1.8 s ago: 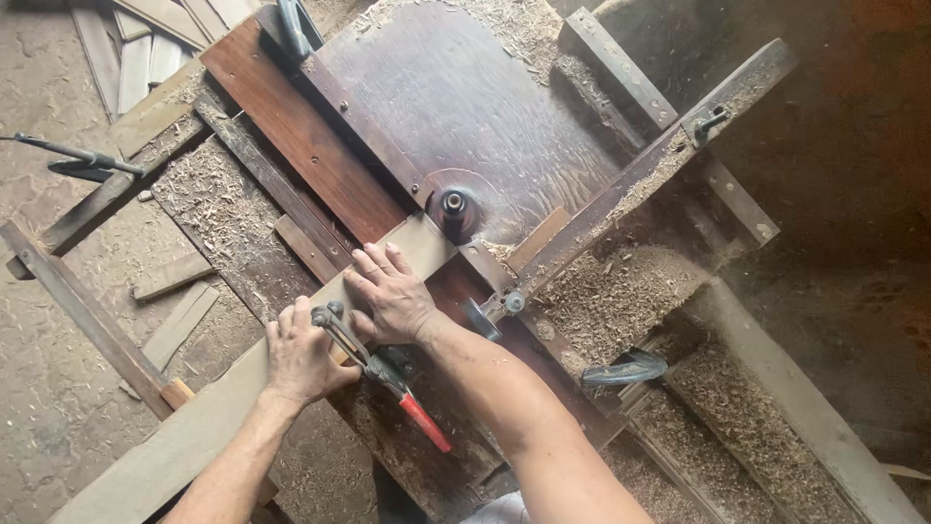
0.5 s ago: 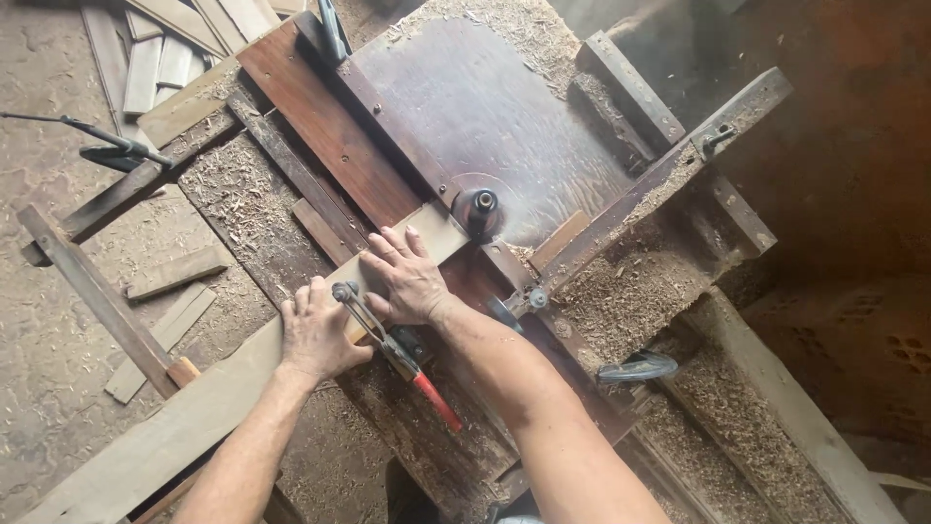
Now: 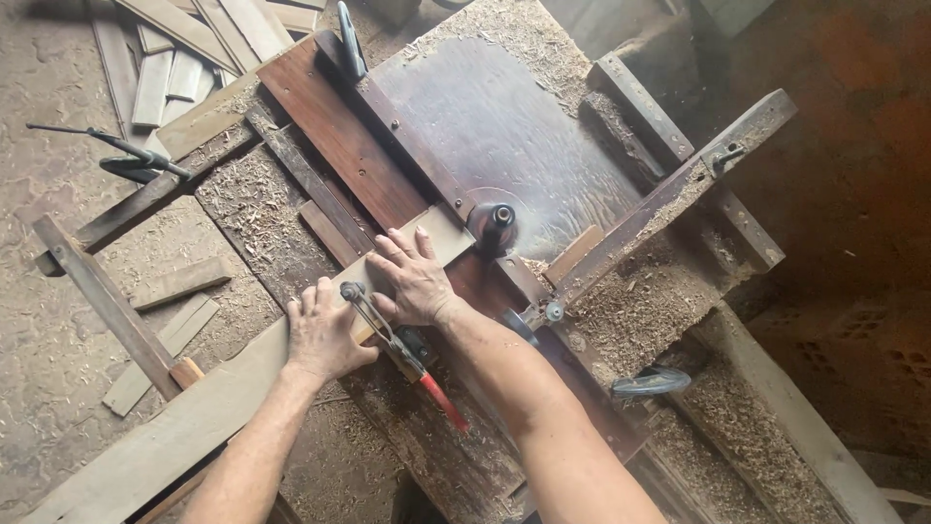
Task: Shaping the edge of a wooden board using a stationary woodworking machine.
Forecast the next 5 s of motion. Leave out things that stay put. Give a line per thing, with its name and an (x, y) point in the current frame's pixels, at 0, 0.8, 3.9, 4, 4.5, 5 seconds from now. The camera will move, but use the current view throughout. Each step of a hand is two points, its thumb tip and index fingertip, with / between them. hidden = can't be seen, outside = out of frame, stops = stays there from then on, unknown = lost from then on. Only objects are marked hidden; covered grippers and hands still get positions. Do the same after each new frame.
long pale wooden board: (244, 378) (182, 318) (423, 354) (424, 372) (467, 417) (435, 405)
red-handled toggle clamp: (407, 357) (328, 281) (557, 496) stops
reddish wooden sliding carriage: (298, 386) (217, 347) (425, 511) stops
left hand: (372, 355)/(357, 292) (322, 297)/(300, 233) (424, 373)/(417, 364) (413, 350)/(404, 345) (446, 409)/(440, 408) (429, 404)/(422, 400)
right hand: (377, 300)/(373, 254) (352, 320)/(364, 338) outside/(530, 501) outside/(515, 505) outside/(548, 523) unknown

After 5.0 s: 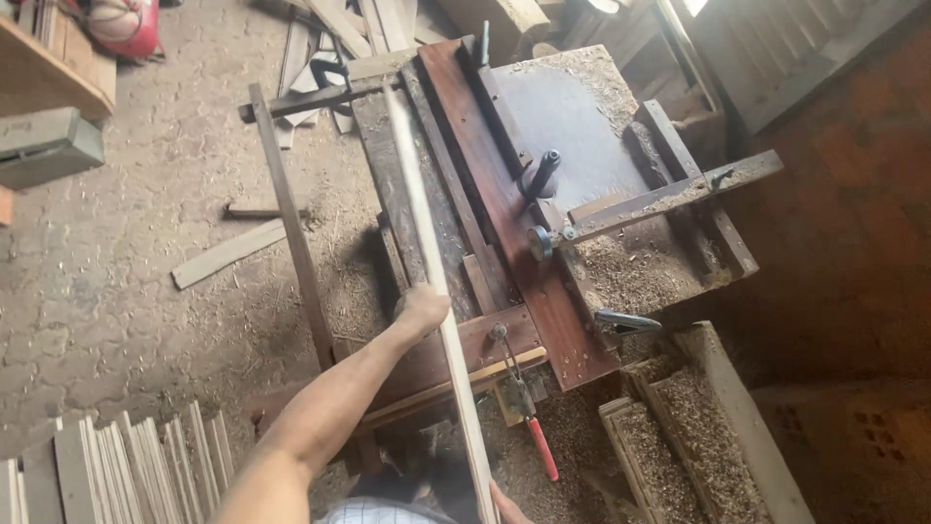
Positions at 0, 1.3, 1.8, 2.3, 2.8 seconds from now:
long pale wooden board: (441, 306) (398, 364) (301, 432) (353, 433) (449, 434)
left hand: (438, 299)/(431, 302) (440, 422)/(455, 396) (343, 504)/(348, 456) unknown

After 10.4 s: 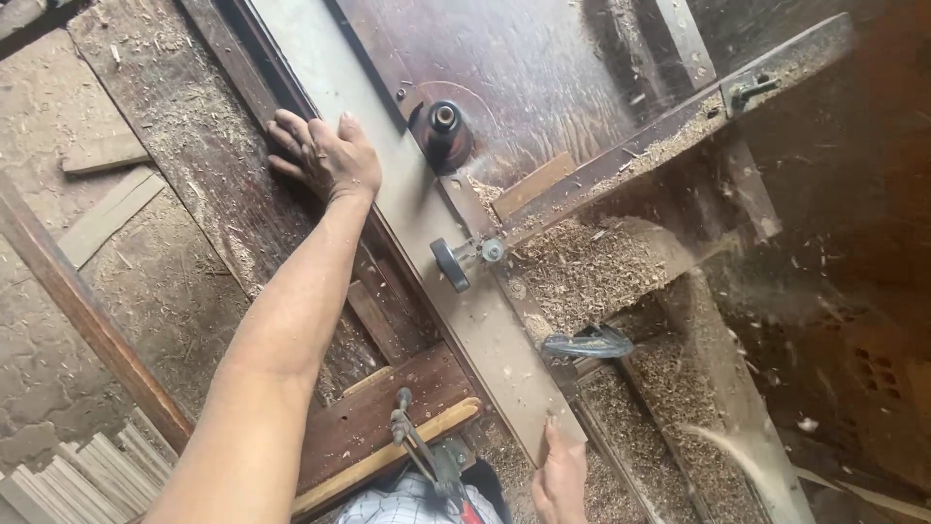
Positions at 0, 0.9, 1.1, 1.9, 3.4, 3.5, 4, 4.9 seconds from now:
long pale wooden board: (403, 186) (386, 171) (389, 163) (442, 189) (304, 127) (286, 113) (248, 77) (267, 15)
left hand: (347, 114)/(319, 126) (297, 84)/(277, 100) (289, 57)/(281, 79) (403, 206)/(366, 217) (367, 153)/(336, 158) (361, 152)/(336, 155) (346, 127)/(328, 133) (312, 61)/(295, 71)
right hand: (553, 418)/(552, 411) (460, 443)/(472, 402) (448, 433)/(465, 379) (442, 415)/(457, 363) (376, 356)/(376, 291) (369, 355)/(372, 287) (347, 340)/(355, 263) (323, 287)/(326, 206)

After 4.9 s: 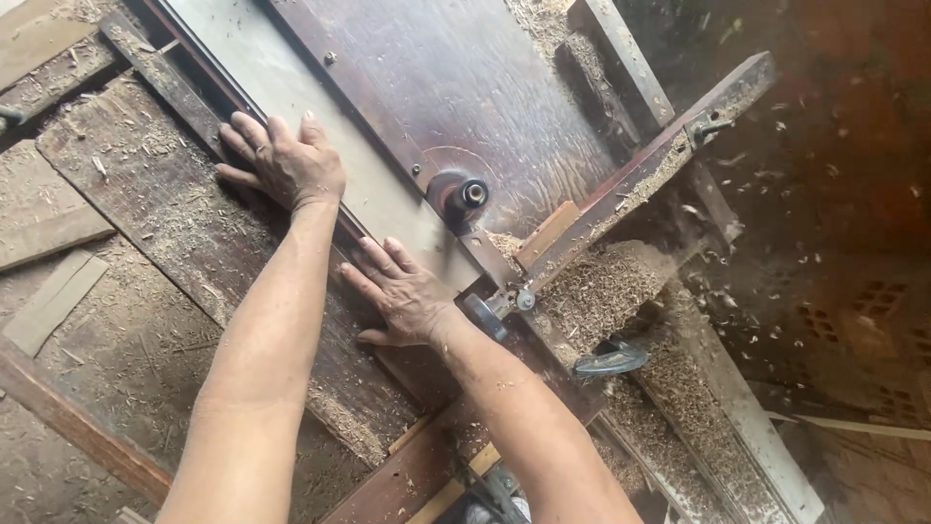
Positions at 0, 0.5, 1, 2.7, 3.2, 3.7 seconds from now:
long pale wooden board: (323, 111) (290, 90) (288, 76) hidden outside outside
reddish wooden sliding carriage: (400, 495) (400, 495) (400, 495) (400, 495) (400, 495) outside
left hand: (309, 117)/(285, 126) (301, 104)/(274, 110) (287, 82)/(256, 87) unknown
right hand: (360, 341)/(349, 262) (355, 336)/(340, 254) (344, 318)/(327, 237) unknown

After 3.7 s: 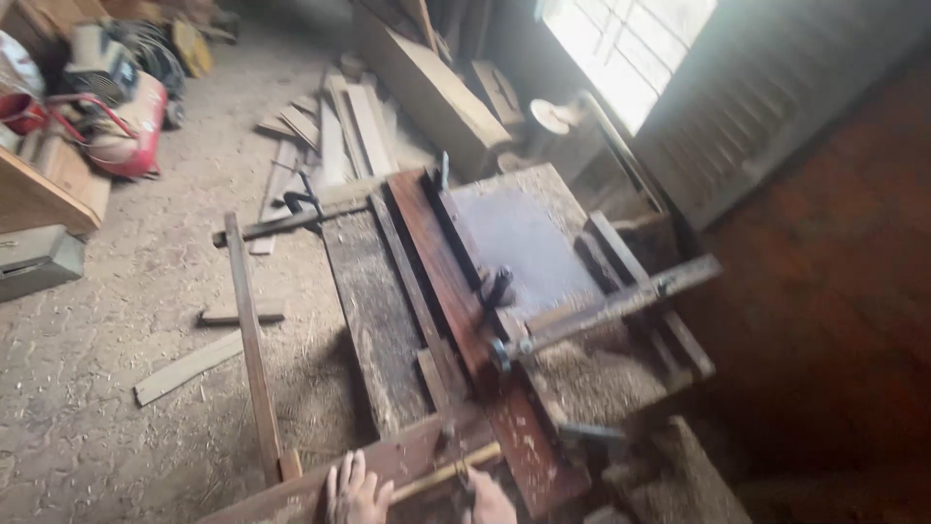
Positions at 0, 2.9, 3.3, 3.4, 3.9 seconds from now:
red-handled toggle clamp: (464, 473) (452, 510) stops
reddish wooden sliding carriage: (356, 485) (322, 486) stops
left hand: (391, 488)/(373, 480) outside outside outside outside
right hand: outside/(462, 507) outside outside outside outside

